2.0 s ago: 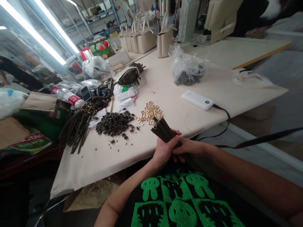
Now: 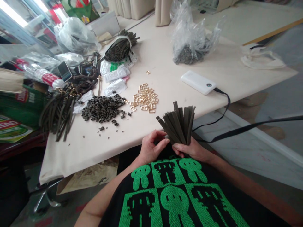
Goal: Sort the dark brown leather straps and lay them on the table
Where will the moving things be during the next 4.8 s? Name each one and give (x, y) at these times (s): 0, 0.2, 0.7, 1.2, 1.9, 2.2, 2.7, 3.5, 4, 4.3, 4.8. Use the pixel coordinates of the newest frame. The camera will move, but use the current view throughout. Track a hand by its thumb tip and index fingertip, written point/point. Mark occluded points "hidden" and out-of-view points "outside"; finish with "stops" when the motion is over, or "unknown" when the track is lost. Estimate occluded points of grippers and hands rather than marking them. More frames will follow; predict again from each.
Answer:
bundle of dark brown leather straps: (180, 131) (179, 129) (181, 130) (175, 129) (168, 132) (157, 135) (164, 135) (172, 130) (170, 129) (165, 127) (161, 136)
dark brown leather strap: (168, 137) (167, 138) (168, 139) (164, 138) (143, 146) (148, 153) (155, 153) (159, 145) (161, 143) (156, 141) (154, 142)
left hand: (169, 141)/(167, 136) (164, 135)/(164, 135) (166, 138)/(164, 135) (160, 137)/(160, 132) (116, 145)/(115, 144) (135, 153)/(139, 148) (150, 153)/(149, 157) (158, 147)/(159, 142) (160, 144)/(160, 142) (157, 143)/(159, 143) (154, 145)/(155, 142)
right hand: (172, 145)/(178, 153) (172, 145)/(174, 153) (174, 145)/(174, 150) (171, 144)/(169, 146) (168, 151)/(166, 150) (158, 156)/(158, 154) (164, 153)/(162, 152) (168, 147)/(165, 146) (161, 145)/(165, 150) (159, 144)/(163, 150) (157, 144)/(161, 149)

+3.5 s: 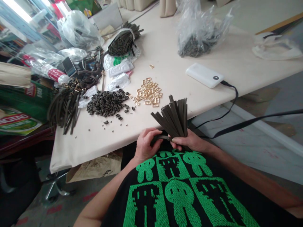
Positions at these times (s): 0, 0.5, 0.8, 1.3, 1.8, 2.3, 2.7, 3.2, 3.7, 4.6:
bundle of dark brown leather straps: (176, 123) (174, 122) (169, 121) (165, 130) (167, 123) (165, 125) (168, 124) (168, 121) (167, 122) (172, 120)
dark brown leather strap: (163, 137) (165, 135) (159, 134) (157, 135) (156, 135) (157, 135) (158, 141) (73, 147) (72, 141) (72, 141)
dark brown leather strap: hidden hidden hidden hidden hidden hidden hidden hidden (154, 129) (161, 130)
left hand: (161, 140)/(163, 135) (164, 137)/(164, 135) (161, 136)/(163, 136) (157, 139)/(159, 135) (156, 138)/(152, 138) (160, 139)/(157, 143) (161, 146)/(159, 142) (70, 119)/(68, 118) (146, 123)/(146, 126) (157, 128)/(156, 129)
right hand: (172, 140)/(169, 140) (165, 138)/(169, 143) (163, 137)/(167, 143) (161, 138)/(165, 142) (161, 136)/(162, 140) (161, 136)/(162, 139) (161, 142)/(160, 143) (164, 127)/(164, 136) (162, 134)/(164, 142) (165, 134)/(168, 139)

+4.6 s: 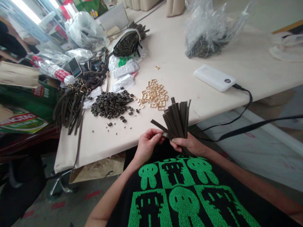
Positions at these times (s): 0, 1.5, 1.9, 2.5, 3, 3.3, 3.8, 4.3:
bundle of dark brown leather straps: (178, 125) (171, 128) (173, 127) (170, 129) (178, 128) (180, 129) stops
dark brown leather strap: (166, 135) (149, 140) (121, 142) (82, 145) stops
dark brown leather strap: hidden hidden hidden (155, 134) (164, 137) (167, 138) (168, 141) (168, 141)
left hand: (162, 134)/(161, 133) (130, 132)/(136, 137) unknown
right hand: (171, 140)/(173, 146) (163, 144)/(161, 143) (171, 137)/(164, 138) (167, 145)/(163, 145) (173, 144)/(172, 149) (174, 145)/(174, 150) (177, 146)/(167, 142) (176, 147)/(167, 142)

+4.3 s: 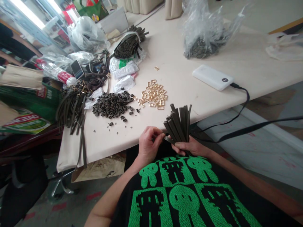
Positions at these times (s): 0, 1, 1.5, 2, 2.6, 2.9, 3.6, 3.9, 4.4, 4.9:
bundle of dark brown leather straps: (180, 129) (181, 132) (175, 133) (170, 133) (163, 133) (176, 124) (165, 130) (169, 129) (175, 127) (177, 125)
dark brown leather strap: (168, 139) (168, 139) (166, 138) (162, 140) (156, 141) (111, 151) (83, 137) stops
dark brown leather strap: hidden hidden hidden hidden hidden hidden hidden (157, 135) (163, 137) (166, 136)
left hand: (164, 134)/(162, 135) (163, 136)/(161, 139) (160, 135)/(162, 137) (159, 139)/(162, 141) (149, 143)/(155, 142) (76, 128)/(82, 127) (147, 130)/(146, 129) (153, 130)/(149, 129) (158, 132)/(156, 133) (160, 131)/(159, 131)
right hand: (176, 144)/(167, 140) (167, 140)/(165, 140) (168, 141)/(171, 146) unknown

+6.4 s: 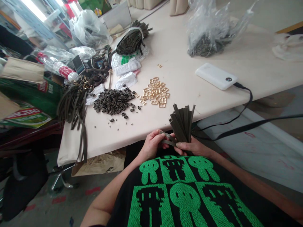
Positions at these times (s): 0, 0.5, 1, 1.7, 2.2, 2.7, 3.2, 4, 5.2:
bundle of dark brown leather straps: (183, 128) (181, 127) (177, 134) (173, 135) (175, 134) (170, 143) (165, 151) hidden (178, 125)
dark brown leather strap: (169, 143) (167, 140) hidden hidden hidden hidden hidden (160, 146) hidden
left hand: (166, 133)/(165, 138) (162, 132)/(163, 128) (163, 136)/(166, 139) (157, 141)/(161, 140) (158, 138)/(157, 142) (155, 146)/(160, 145) (157, 150)/(161, 150) (155, 146)/(157, 148) unknown
right hand: (176, 144)/(167, 138) (174, 143)/(167, 138) (169, 145)/(174, 151) (168, 147)/(173, 153) (167, 148)/(171, 153) unknown

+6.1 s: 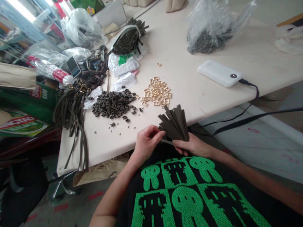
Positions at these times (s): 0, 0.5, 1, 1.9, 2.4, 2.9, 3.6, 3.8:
bundle of dark brown leather straps: (177, 127) (188, 127) (192, 124) (186, 130) (192, 128) (185, 130) (189, 129) (192, 129)
dark brown leather strap: (167, 142) (173, 139) (177, 136) (174, 140) (177, 140) (175, 143) (177, 143) (178, 142)
left hand: (165, 132)/(161, 135) (168, 133)/(167, 139) (171, 131)/(170, 138) (170, 132)/(166, 138) (173, 133)/(173, 137) (170, 134)/(171, 132) (170, 133)/(167, 137) (173, 134)/(169, 138)
right hand: (171, 142)/(180, 152) (182, 142)/(173, 138) (185, 140)/(176, 137) (182, 142)/(182, 152) (186, 143)/(174, 138) (180, 144)/(178, 149) (185, 144)/(179, 147) (188, 145)/(176, 140)

